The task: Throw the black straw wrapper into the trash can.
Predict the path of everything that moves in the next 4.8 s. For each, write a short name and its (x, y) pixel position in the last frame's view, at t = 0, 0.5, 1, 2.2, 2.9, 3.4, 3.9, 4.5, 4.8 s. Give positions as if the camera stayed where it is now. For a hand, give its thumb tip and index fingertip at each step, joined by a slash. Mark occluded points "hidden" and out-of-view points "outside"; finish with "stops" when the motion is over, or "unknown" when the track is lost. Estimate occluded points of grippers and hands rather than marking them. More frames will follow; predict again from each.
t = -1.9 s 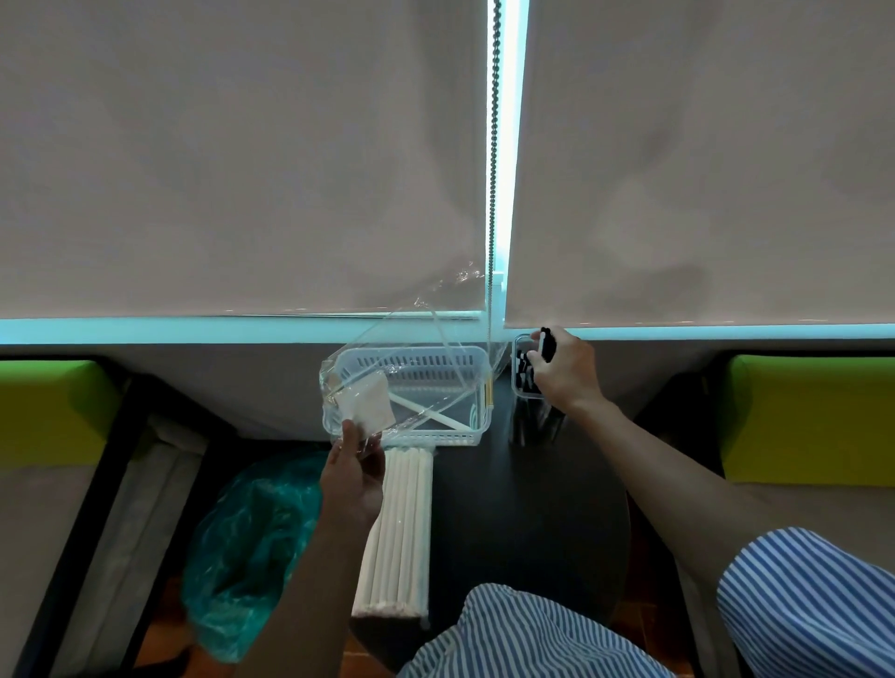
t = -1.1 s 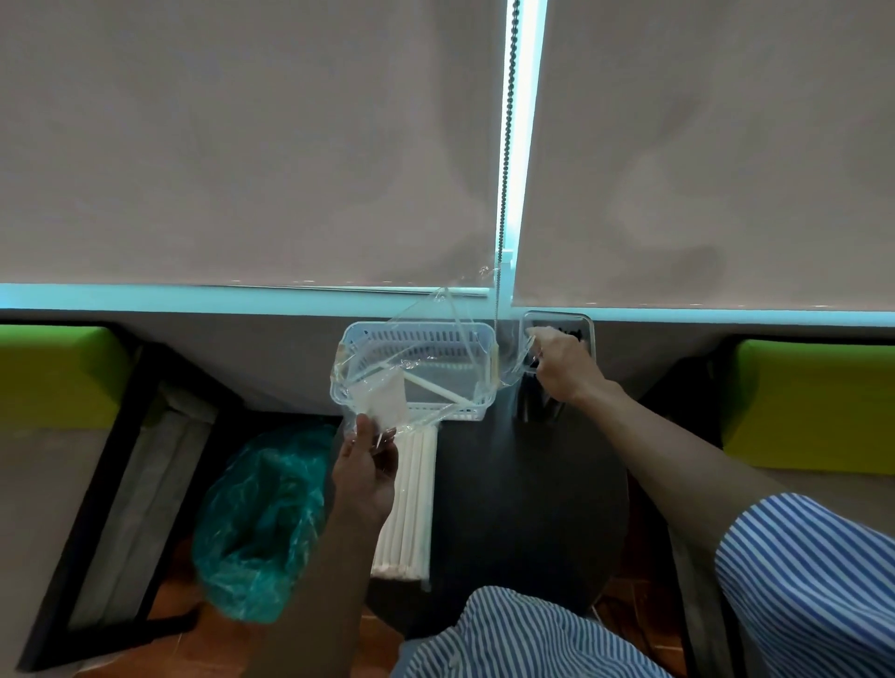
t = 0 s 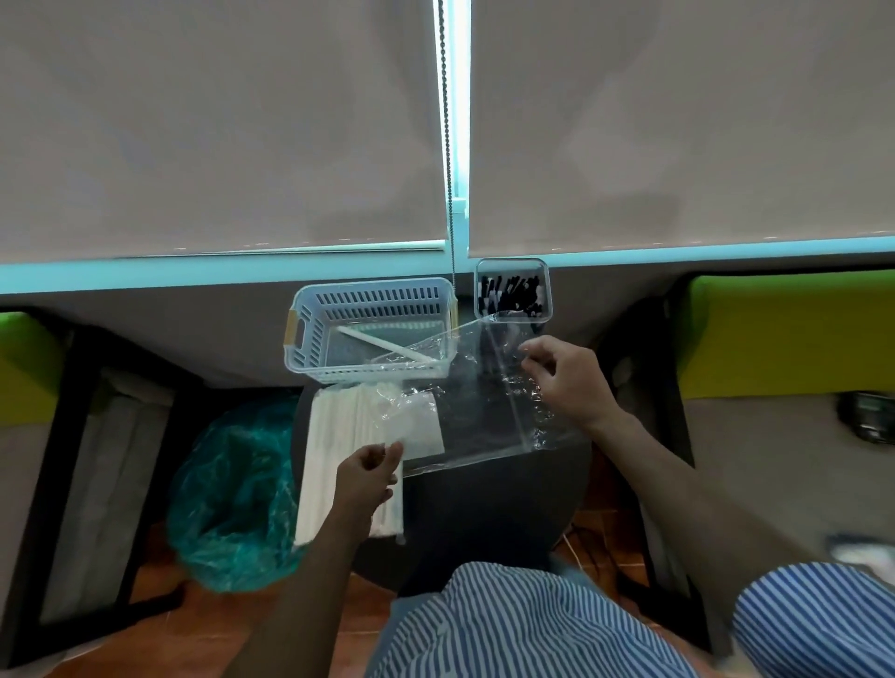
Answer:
clear plastic bag with white label: (459, 403) (490, 451) (489, 467) stops
tall clear square container: (509, 315) (509, 315) (509, 315) (520, 308) (523, 334) (528, 345) (521, 340) (512, 338) (510, 338)
bunch of black straws: (510, 298) (510, 298) (510, 298) (524, 284) (522, 310) (521, 319) (519, 313) (511, 311) (506, 312)
left hand: (402, 442)/(397, 452) (415, 476)/(389, 464) (496, 363)/(454, 304) (548, 326)/(501, 267) (549, 355)/(505, 284) (546, 366)/(511, 285) (544, 360)/(507, 285) (531, 358)/(493, 288) (535, 360)/(494, 289)
right hand: (524, 366)/(519, 354) (552, 424)/(547, 423) (553, 380)/(564, 364) (536, 264)/(529, 247) (531, 299)/(530, 304) (518, 338)/(494, 302) (539, 291)/(524, 294) (515, 277)/(504, 276) (526, 302)/(509, 299)

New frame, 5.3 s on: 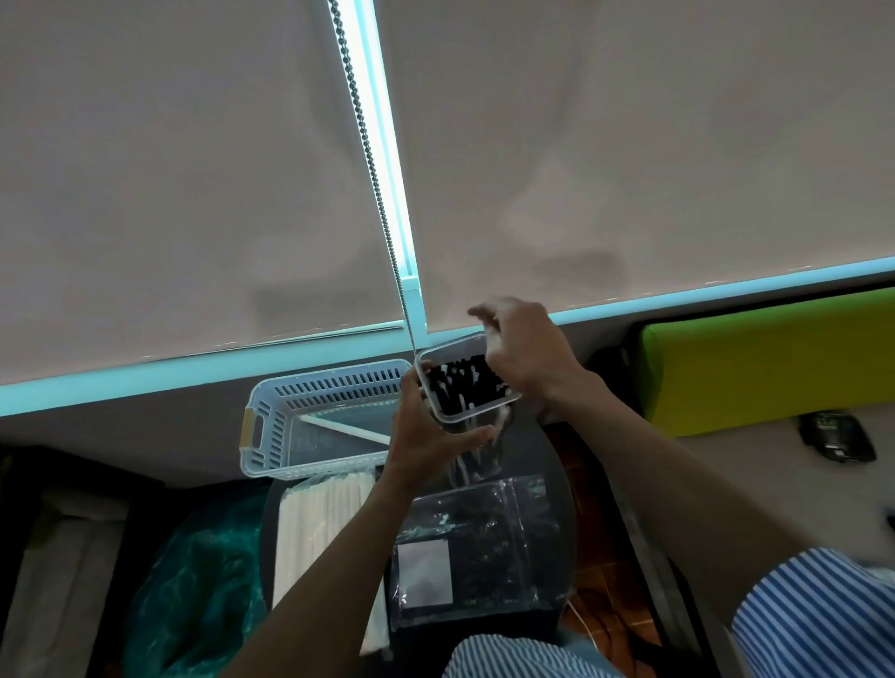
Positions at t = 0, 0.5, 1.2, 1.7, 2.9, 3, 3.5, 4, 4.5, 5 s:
clear plastic bag with white label: (470, 549) (470, 549) (470, 549) (470, 549) (477, 552) (478, 548) (422, 527) (392, 546) (317, 573) (194, 606)
tall clear square container: (471, 400) (474, 379) (463, 371) stops
bunch of black straws: (464, 386) (473, 369) (462, 364) stops
left hand: (493, 435)/(441, 371) (499, 413)/(461, 348) (474, 406)/(443, 348) (474, 419)/(425, 353) (435, 578)/(409, 549) (434, 570)/(408, 543) (367, 531)/(314, 555) (343, 567)/(346, 563) (211, 596)/(278, 580) (149, 623)/(121, 619)
right hand: (490, 325)/(469, 306) (509, 336)/(514, 370) (491, 338)/(495, 362) (528, 355)/(515, 367) (501, 511)/(504, 516) (496, 506)/(499, 510) (449, 455)/(454, 462) (408, 509)/(390, 498) (365, 524)/(343, 533) (198, 515)/(201, 530)

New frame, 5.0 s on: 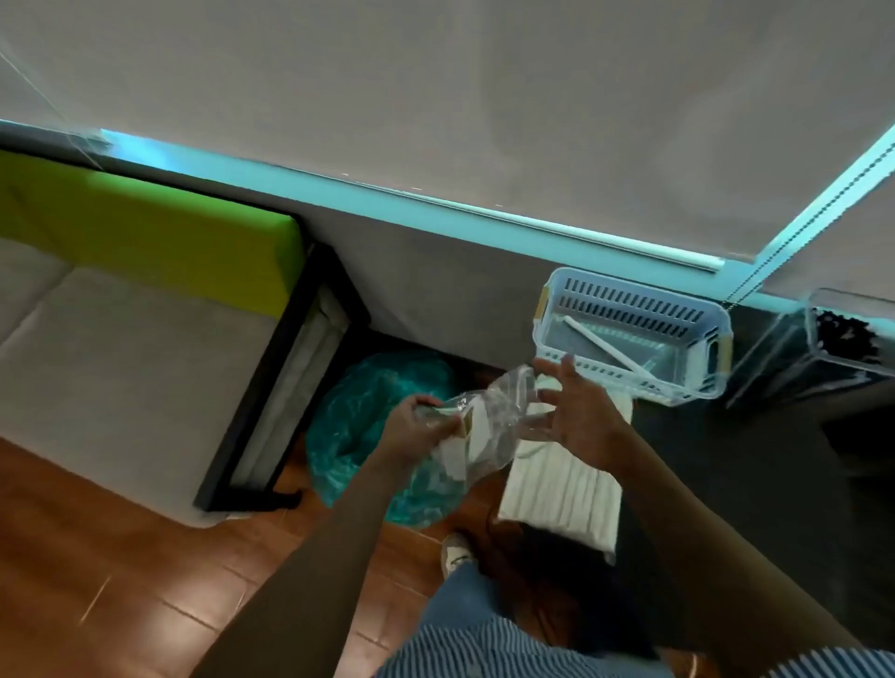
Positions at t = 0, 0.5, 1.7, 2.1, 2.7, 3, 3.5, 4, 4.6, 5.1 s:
clear plastic bag with white label: (478, 431) (445, 428) (377, 381) (378, 402) (399, 413) (403, 418) (381, 429) (382, 445) stops
left hand: (460, 426)/(440, 410) (439, 409)/(438, 407) (381, 378)/(381, 375) (378, 392)/(383, 395) (382, 425)/(372, 425) (392, 468)/(364, 461) (394, 478)/(365, 460) (385, 458)/(358, 439) (384, 458)/(362, 444) (382, 434)/(362, 422)
right hand: (549, 361)/(523, 374) (467, 404)/(471, 404) (377, 393)/(377, 387) (366, 417)/(372, 381) (403, 418)/(404, 413) (403, 419)/(405, 413) (403, 438)/(387, 419) (398, 442)/(387, 427) (403, 437)/(403, 438) (399, 418)/(399, 418)

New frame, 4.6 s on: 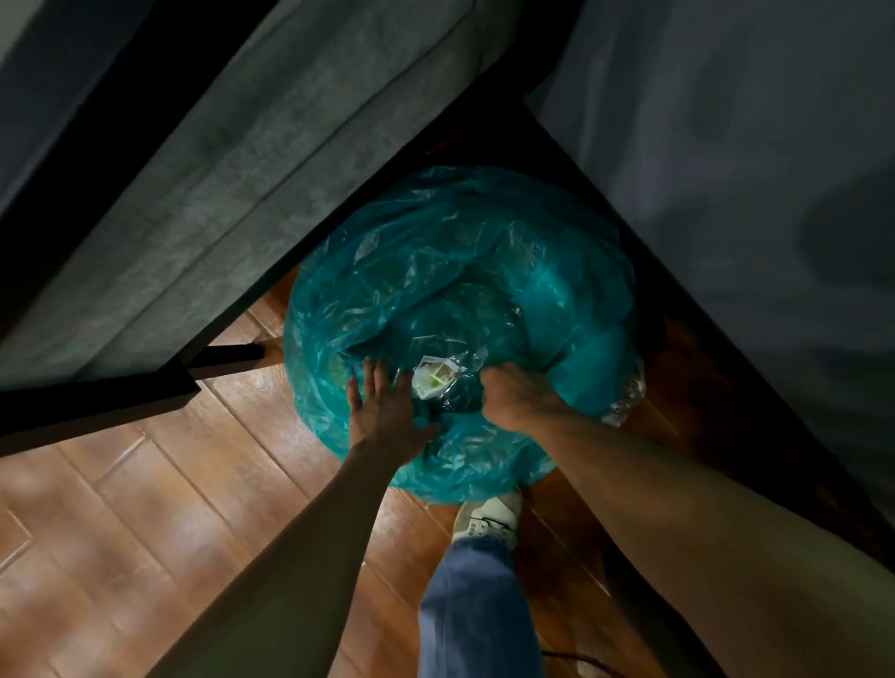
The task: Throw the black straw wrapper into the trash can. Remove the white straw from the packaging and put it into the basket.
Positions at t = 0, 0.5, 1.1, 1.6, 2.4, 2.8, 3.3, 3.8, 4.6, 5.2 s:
left hand: (439, 419)/(405, 359) (482, 439)/(440, 364) unknown
right hand: (495, 396)/(492, 391) (561, 448)/(552, 431) unknown

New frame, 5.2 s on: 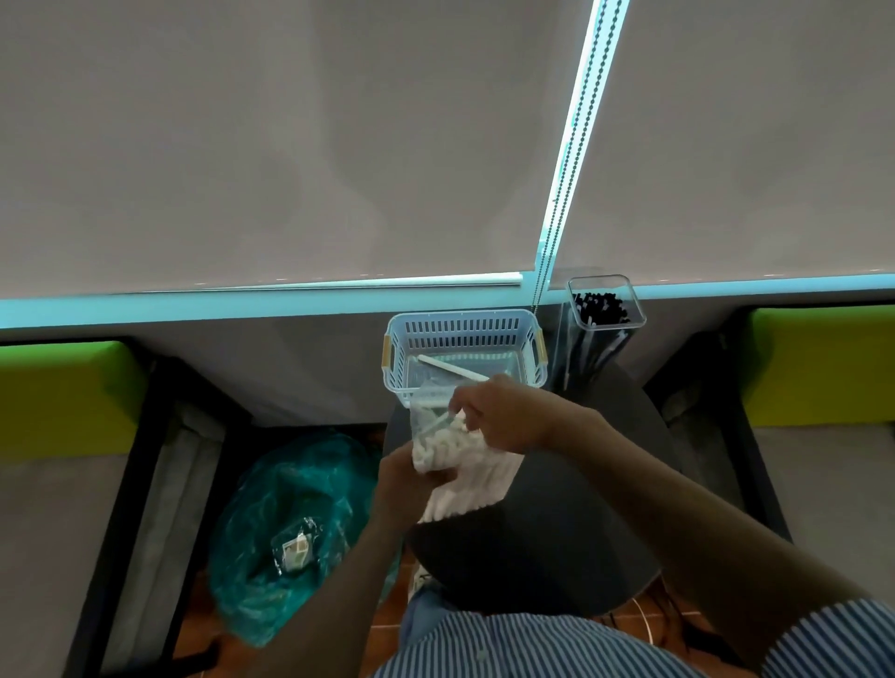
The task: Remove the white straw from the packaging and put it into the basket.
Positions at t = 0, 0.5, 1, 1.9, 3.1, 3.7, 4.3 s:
plastic pack of white straws: (466, 459) (473, 456) (472, 445) (456, 438) (415, 444) (385, 459) (376, 456)
bunch of white wrapped straws: hidden hidden hidden hidden (423, 363) (463, 291) (459, 349)
left hand: (454, 473)/(436, 457) (475, 486)/(447, 431) (444, 439)/(441, 429) (418, 434)/(427, 442) (371, 445)/(385, 453) (344, 468)/(368, 456) (333, 464)/(355, 452)
right hand: (476, 410)/(454, 413) (447, 438)/(447, 439) (468, 414)/(467, 408) (461, 407)/(454, 396) (472, 324)/(463, 320) (522, 273)/(520, 266) (505, 358)/(505, 349)

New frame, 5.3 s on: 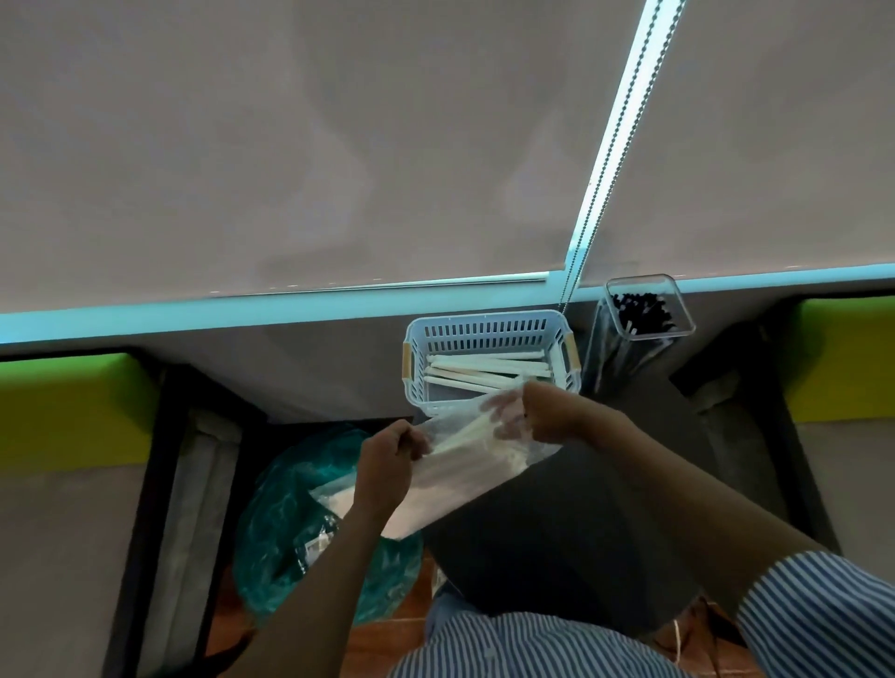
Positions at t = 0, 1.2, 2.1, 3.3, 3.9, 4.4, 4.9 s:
plastic pack of white straws: (441, 468) (448, 456) (458, 449) (444, 435) (442, 435) (432, 435) (423, 437)
bunch of white wrapped straws: hidden hidden (466, 438) (458, 405) (457, 406) (468, 387) (478, 366)
left hand: (402, 448)/(422, 453) (425, 433)/(437, 437) (421, 431)/(438, 430) (393, 439)/(413, 436) (390, 443)/(410, 436) (382, 445)/(400, 438) (375, 441)/(396, 441)
right hand: (501, 432)/(481, 414) (486, 432)/(479, 415) (499, 409)/(486, 402) (498, 369)/(488, 353) (493, 372)/(489, 365) (512, 340)/(498, 335) (522, 322)/(515, 313)

